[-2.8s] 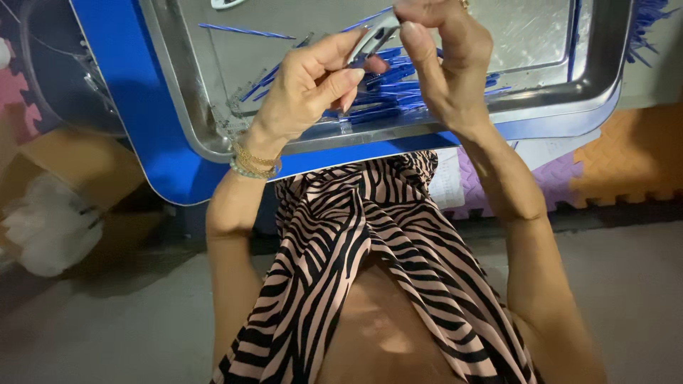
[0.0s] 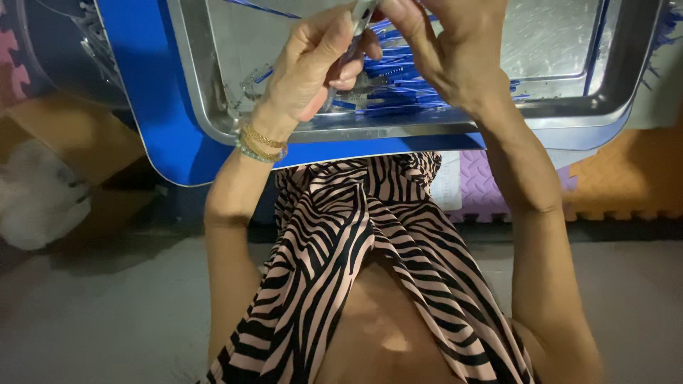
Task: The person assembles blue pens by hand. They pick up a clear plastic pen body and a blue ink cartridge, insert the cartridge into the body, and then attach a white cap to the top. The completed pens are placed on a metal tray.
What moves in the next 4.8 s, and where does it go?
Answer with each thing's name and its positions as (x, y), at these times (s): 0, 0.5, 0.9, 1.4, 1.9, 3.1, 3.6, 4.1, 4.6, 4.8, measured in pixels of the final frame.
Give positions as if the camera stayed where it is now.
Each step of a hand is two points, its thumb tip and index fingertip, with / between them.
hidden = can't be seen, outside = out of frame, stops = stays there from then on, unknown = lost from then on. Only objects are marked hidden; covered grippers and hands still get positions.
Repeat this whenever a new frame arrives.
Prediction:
blue ink cartridge: hidden hidden hidden hidden (296, 13) outside outside outside outside outside
left hand: (346, 32)/(380, 21) outside (210, 35)/(218, 13) (316, 43)/(322, 15) outside outside outside outside outside outside

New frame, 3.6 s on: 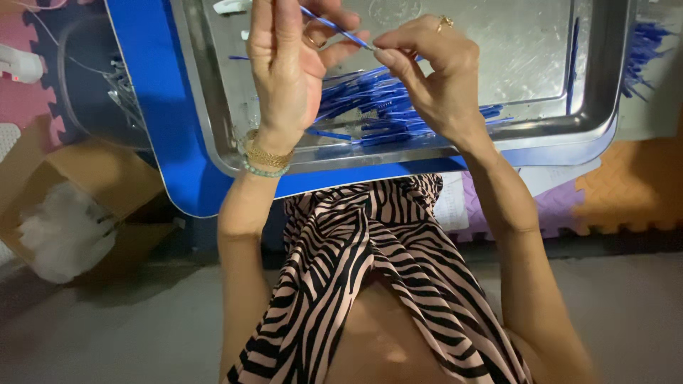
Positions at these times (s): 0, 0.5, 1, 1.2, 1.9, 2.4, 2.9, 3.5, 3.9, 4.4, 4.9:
blue ink cartridge: (329, 23) (283, 42) (223, 36) (227, 29) (274, 35) hidden hidden hidden hidden hidden hidden
clear pen barrel with white top: hidden hidden hidden (337, 16) (332, 55) (333, 65) (319, 95) (347, 77) (336, 76) (365, 70) (377, 87)
blue pen plunger: hidden hidden hidden hidden hidden hidden hidden (395, 74) (390, 77) (409, 54) (410, 75)
left hand: (291, 10)/outside (273, 38)/(284, 21) (192, 34)/(198, 14) (191, 27)/(191, 7) (251, 27)/(255, 13) (313, 43)/(321, 37) (309, 49)/(323, 44) (379, 83)/(384, 72) (373, 74)/(371, 66) (366, 79)/(378, 44) (377, 95)/(394, 67)

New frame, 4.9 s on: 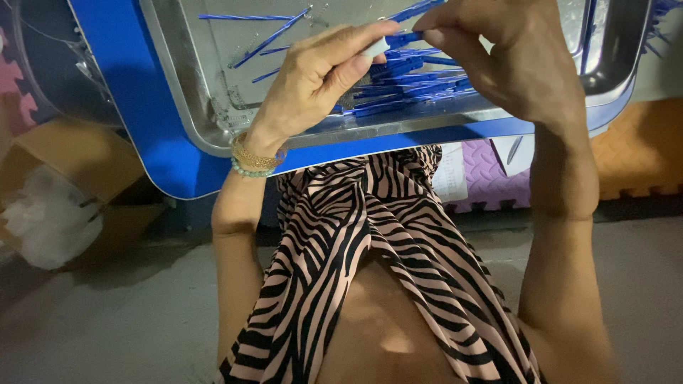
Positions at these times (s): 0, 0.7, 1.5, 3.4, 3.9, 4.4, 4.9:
clear pen barrel with white top: (369, 52) (374, 57) (360, 76) (363, 67) (361, 70) (358, 71) (363, 69)
left hand: (370, 63)/(388, 28) (377, 68)/(391, 27) (371, 53)/(393, 24) (370, 44)/(392, 20) (372, 48)/(395, 35) stops
right hand: (426, 26)/(421, 31) (415, 7)/(417, 11) (395, 15)/(394, 18) unknown

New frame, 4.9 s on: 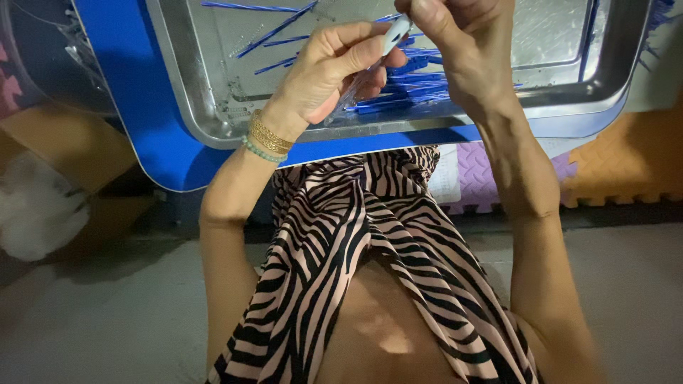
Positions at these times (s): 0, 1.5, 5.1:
clear pen barrel with white top: (371, 64) (304, 33) hidden
left hand: (381, 47)/(401, 31) outside outside
right hand: outside/(407, 12) (405, 22)/(397, 10) (362, 10)/(351, 8)

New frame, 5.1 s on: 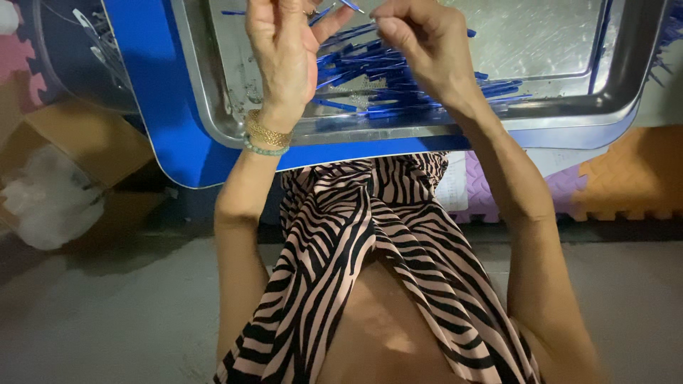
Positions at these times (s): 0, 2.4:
right hand: (384, 23)/(373, 21) (351, 16)/(358, 13)

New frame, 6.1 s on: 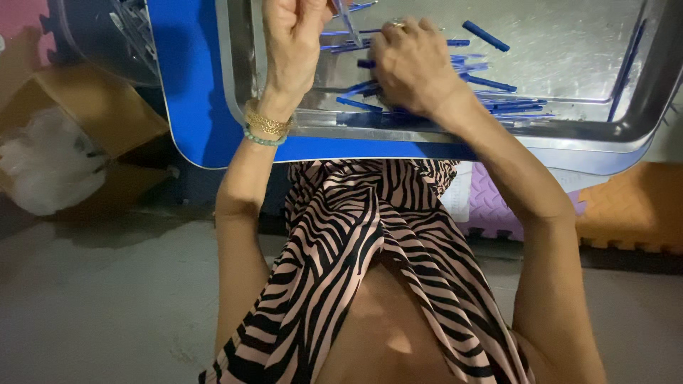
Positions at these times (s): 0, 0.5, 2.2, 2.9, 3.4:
clear pen barrel with white top: (346, 18) (334, 39) (409, 37) (406, 50) (407, 47)
blue pen plunger: hidden (421, 13) outside (463, 5) (459, 6)
left hand: outside/(325, 15) outside/(348, 12) (407, 49)/(425, 2) (409, 65)/(433, 19) (406, 58)/(432, 13)
right hand: (375, 67)/(382, 52) (419, 29)/(416, 37) outside outside outside

